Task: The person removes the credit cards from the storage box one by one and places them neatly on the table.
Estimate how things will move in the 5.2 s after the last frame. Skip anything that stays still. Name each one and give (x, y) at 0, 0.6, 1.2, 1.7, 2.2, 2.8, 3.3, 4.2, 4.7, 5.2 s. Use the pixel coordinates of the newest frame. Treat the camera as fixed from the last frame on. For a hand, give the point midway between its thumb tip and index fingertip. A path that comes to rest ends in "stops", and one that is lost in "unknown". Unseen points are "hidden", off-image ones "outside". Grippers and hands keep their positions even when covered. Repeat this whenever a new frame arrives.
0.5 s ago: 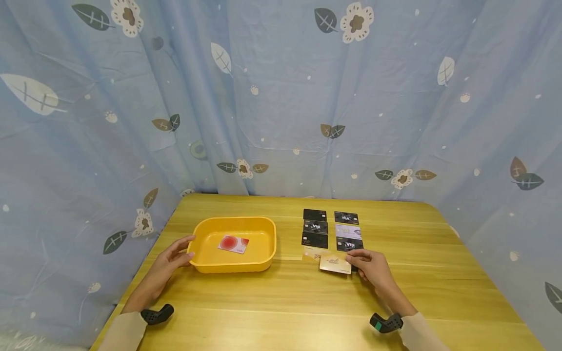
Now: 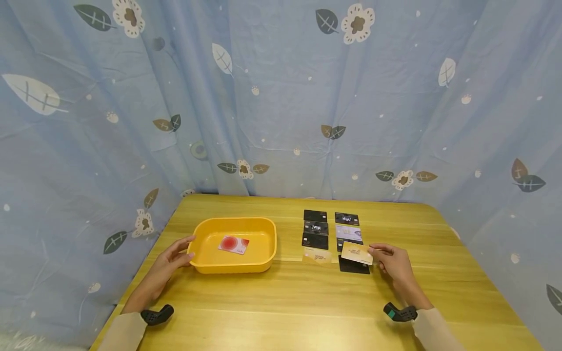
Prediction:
gold credit card: (357, 253) (371, 241) (378, 231) (379, 227) stops
right hand: (368, 248) (382, 236) (387, 225) (387, 219) (387, 222) (383, 223) (380, 218) (332, 212) (302, 215) (272, 220)

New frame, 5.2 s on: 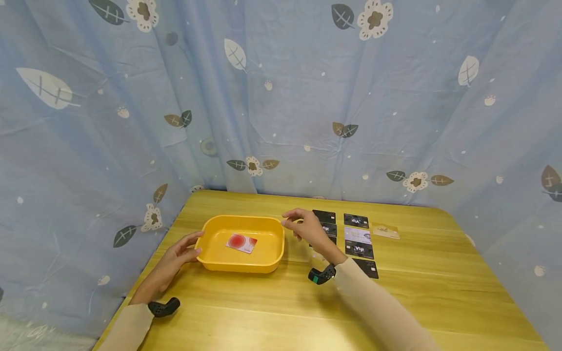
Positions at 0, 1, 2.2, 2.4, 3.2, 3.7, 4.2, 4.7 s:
right hand: (280, 220) (248, 236) (245, 246) (245, 246) (241, 233) (240, 232) (244, 230) (249, 228)

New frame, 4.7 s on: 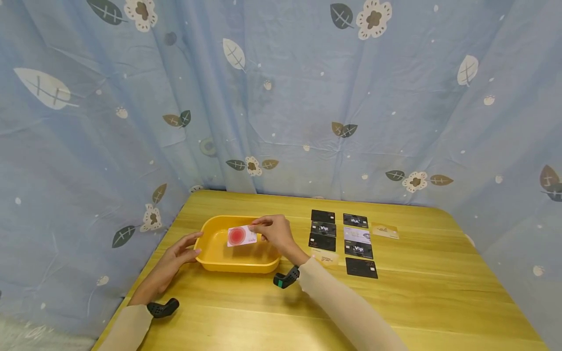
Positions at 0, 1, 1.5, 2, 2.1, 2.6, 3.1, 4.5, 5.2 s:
pink card with red circle: (242, 235) (259, 230) (269, 229) (282, 229) (284, 229) (297, 230) (311, 230) (359, 237) (381, 241)
right hand: (248, 228) (265, 222) (277, 221) (288, 221) (291, 221) (304, 223) (320, 224) (371, 231) (392, 237)

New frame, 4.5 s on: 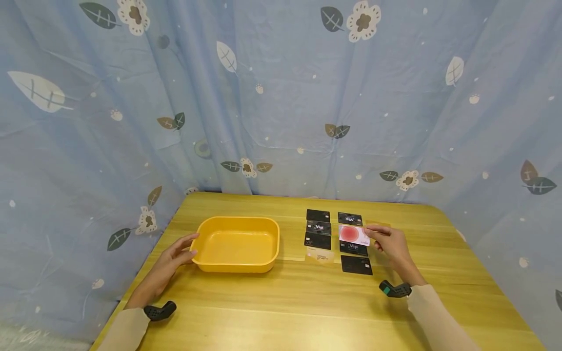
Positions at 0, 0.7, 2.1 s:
pink card with red circle: (354, 235) (375, 239) (385, 243)
right hand: (365, 229) (386, 234) (393, 238)

